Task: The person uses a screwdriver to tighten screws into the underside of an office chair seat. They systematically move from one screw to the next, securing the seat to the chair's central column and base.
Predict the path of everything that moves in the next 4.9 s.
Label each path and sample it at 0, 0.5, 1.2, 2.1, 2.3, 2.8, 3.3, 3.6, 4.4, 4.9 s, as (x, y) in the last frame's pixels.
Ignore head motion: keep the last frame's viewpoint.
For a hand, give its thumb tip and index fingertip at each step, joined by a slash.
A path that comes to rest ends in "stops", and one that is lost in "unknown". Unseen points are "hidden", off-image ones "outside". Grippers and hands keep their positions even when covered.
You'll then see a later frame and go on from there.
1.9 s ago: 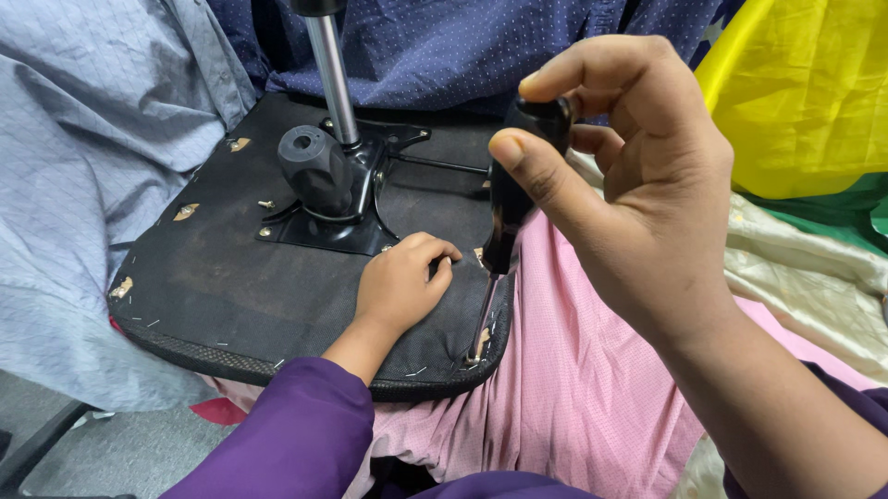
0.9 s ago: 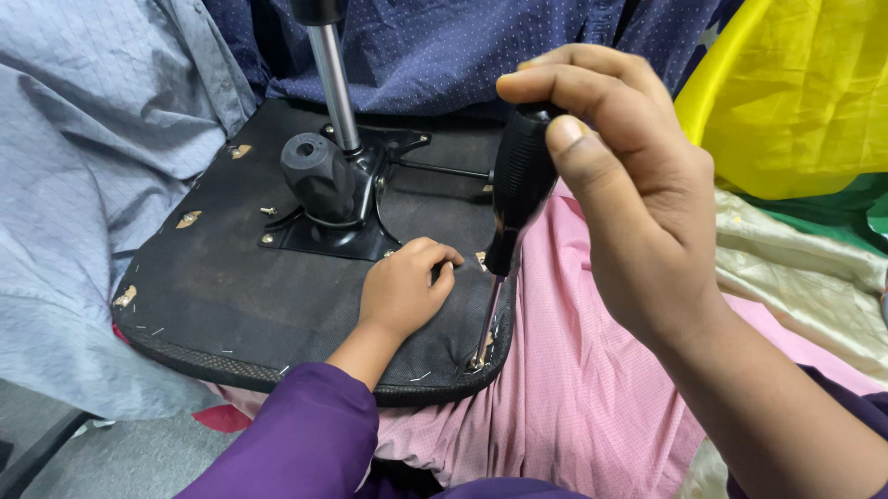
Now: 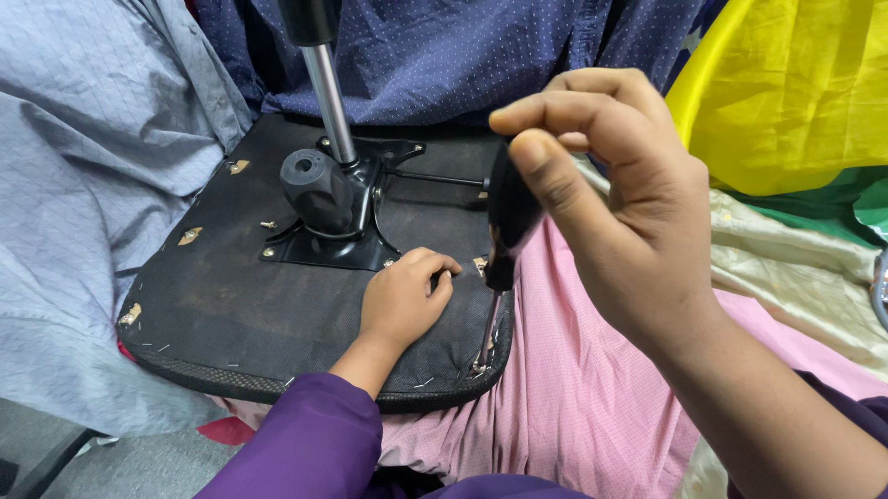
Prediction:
black-handled screwdriver: (511, 222) (508, 232) (520, 260) (510, 256) (498, 242) (499, 235) (505, 237) (507, 230) (495, 235) (498, 234)
right hand: (516, 149)/(511, 113) (537, 184)/(534, 120) (496, 193)/(522, 135) (504, 180)/(528, 127) (538, 186)/(522, 132) (541, 172)/(523, 121) (507, 179)/(542, 111) (555, 168)/(543, 134) (528, 164)/(513, 119) (539, 166)/(515, 123)

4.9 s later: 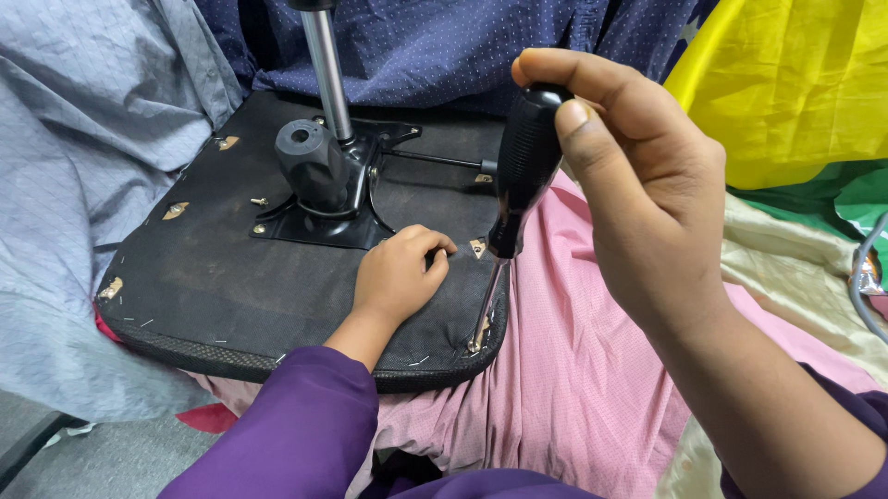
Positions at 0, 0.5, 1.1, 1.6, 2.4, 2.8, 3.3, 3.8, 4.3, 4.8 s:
black-handled screwdriver: (519, 191) (531, 196) (532, 201) (513, 196) (514, 195) (519, 192) (527, 192) (522, 203) (498, 200) (520, 192)
right hand: (566, 120)/(542, 77) (565, 120)/(537, 68) (531, 127)/(545, 80) (549, 123)/(539, 73) (535, 139)/(545, 83) (562, 134)/(548, 72) (574, 133)/(568, 74) (515, 159)/(563, 85) (518, 153)/(518, 74) (529, 139)/(554, 72)

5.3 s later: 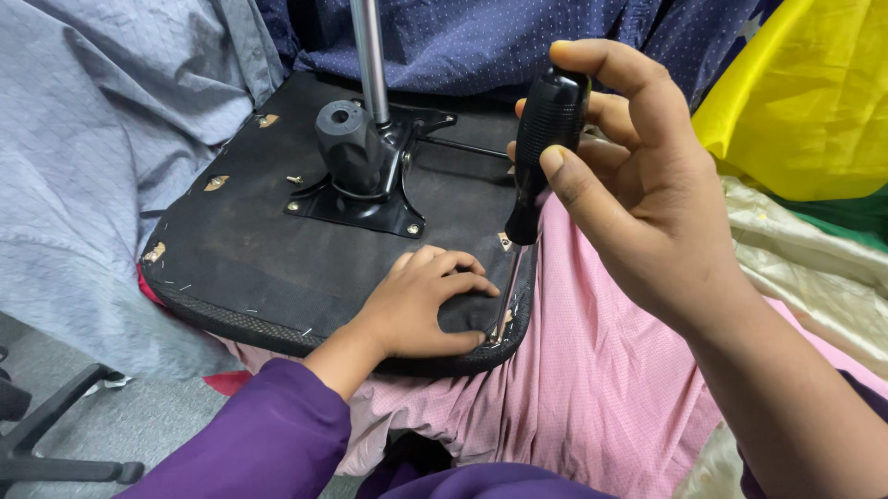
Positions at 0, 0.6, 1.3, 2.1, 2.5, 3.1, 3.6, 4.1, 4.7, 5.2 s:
black-handled screwdriver: (534, 177) (560, 166) (556, 154) (541, 166) (549, 167) (543, 163) (543, 162) (569, 168) (549, 161) (558, 152)
left hand: (476, 345)/(489, 296) (501, 360)/(493, 298) (495, 356)/(493, 304) (492, 352)/(491, 319) (498, 354)/(496, 326) (495, 351)/(491, 335) (499, 350)/(489, 334) (503, 348)/(483, 336) (514, 347)/(479, 337) (508, 348)/(472, 340)
right hand: (550, 162)/(574, 53) (530, 173)/(608, 72) (523, 165)/(602, 77) (519, 185)/(596, 58) (526, 187)/(612, 64) (535, 181)/(591, 45) (533, 179)/(574, 39) (530, 186)/(616, 59) (537, 182)/(590, 53) (538, 169)/(595, 48)

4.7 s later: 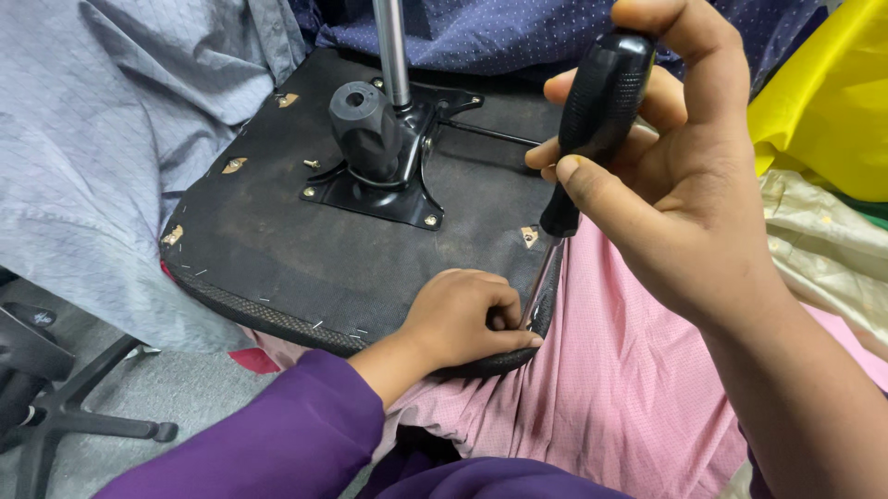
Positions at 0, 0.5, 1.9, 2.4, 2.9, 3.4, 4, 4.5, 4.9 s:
black-handled screwdriver: (584, 150) (596, 139) (578, 180) (592, 173) (568, 174) (605, 170) (583, 186) (597, 158) (596, 173)
left hand: (537, 345)/(501, 331) (530, 345)/(493, 334) (536, 358)/(503, 338) (527, 362)/(502, 339) (526, 354)/(496, 335) (525, 349)/(503, 332) stops
right hand: (570, 173)/(643, 18) (571, 158)/(650, 12) (599, 180)/(628, 44) (611, 165)/(667, 19) (571, 174)/(626, 24) (609, 173)/(701, 46) (614, 186)/(652, 58) (558, 176)/(672, 57) (607, 154)/(627, 37)

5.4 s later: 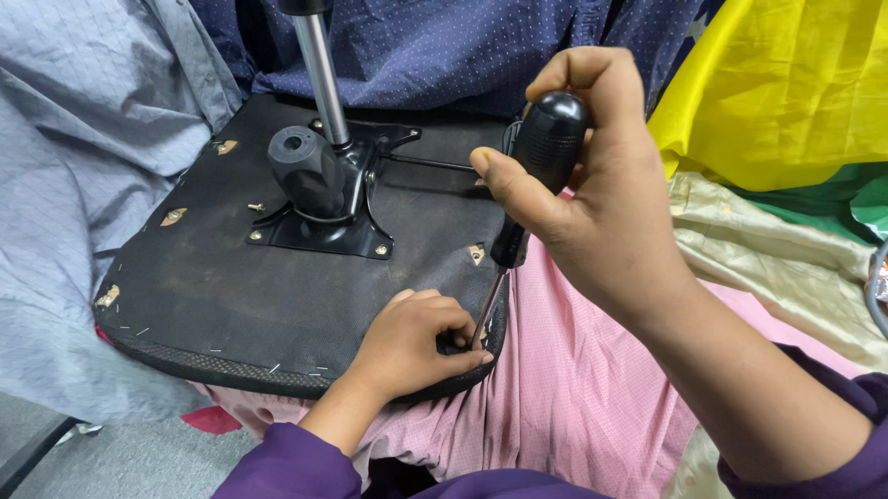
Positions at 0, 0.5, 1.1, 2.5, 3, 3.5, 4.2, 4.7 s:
black-handled screwdriver: (533, 177) (498, 198) (508, 195) (489, 201) (481, 209) (484, 206) (480, 203) (488, 187)
left hand: (486, 362)/(462, 349) (485, 360)/(457, 349) (484, 359)/(462, 347) (485, 359)/(452, 348) (481, 356)/(442, 349) (484, 359)/(449, 350) (488, 360)/(452, 347) (486, 361)/(456, 348)
right hand: (474, 158)/(540, 82) (500, 181)/(491, 68) (493, 139)/(541, 65) (521, 160)/(491, 72) (500, 186)/(480, 95) (509, 182)/(481, 83) (505, 181)/(477, 81) (489, 196)/(499, 92)

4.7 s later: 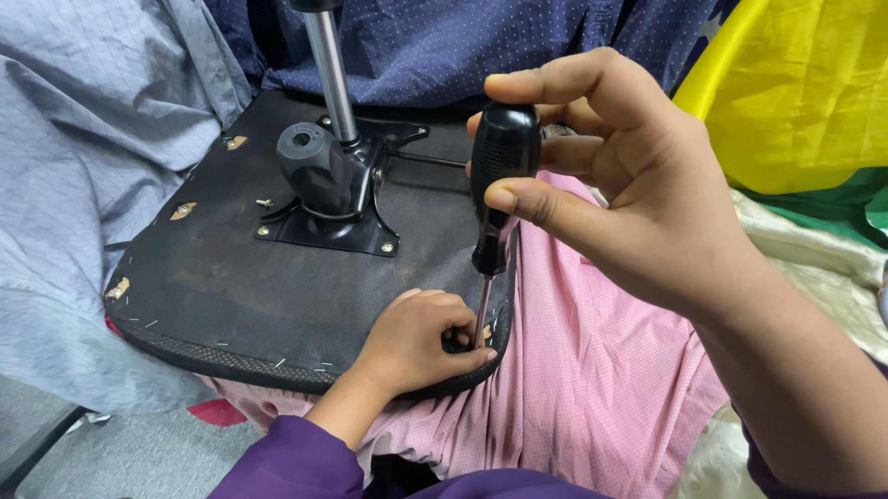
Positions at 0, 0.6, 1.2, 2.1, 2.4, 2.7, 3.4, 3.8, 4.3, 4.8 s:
black-handled screwdriver: (497, 183) (518, 190) (490, 187) (497, 192) (494, 189) (492, 195) (501, 201) (503, 200) (542, 170) (526, 199)
left hand: (490, 359)/(460, 345) (491, 360)/(465, 346) (492, 350)/(455, 349) (495, 360)/(461, 345) (495, 359)/(463, 345) (495, 357)/(459, 346) (488, 350)/(466, 348) (485, 349)/(462, 347) (495, 363)/(478, 349) (490, 365)/(473, 346)
right hand: (498, 191)/(509, 87) (507, 167)/(565, 77) (466, 219)/(478, 91) (524, 192)/(488, 75) (493, 164)/(486, 63) (510, 182)/(490, 86) (529, 189)/(493, 89) (533, 175)/(500, 77) (582, 140)/(554, 29) (548, 183)/(527, 80)

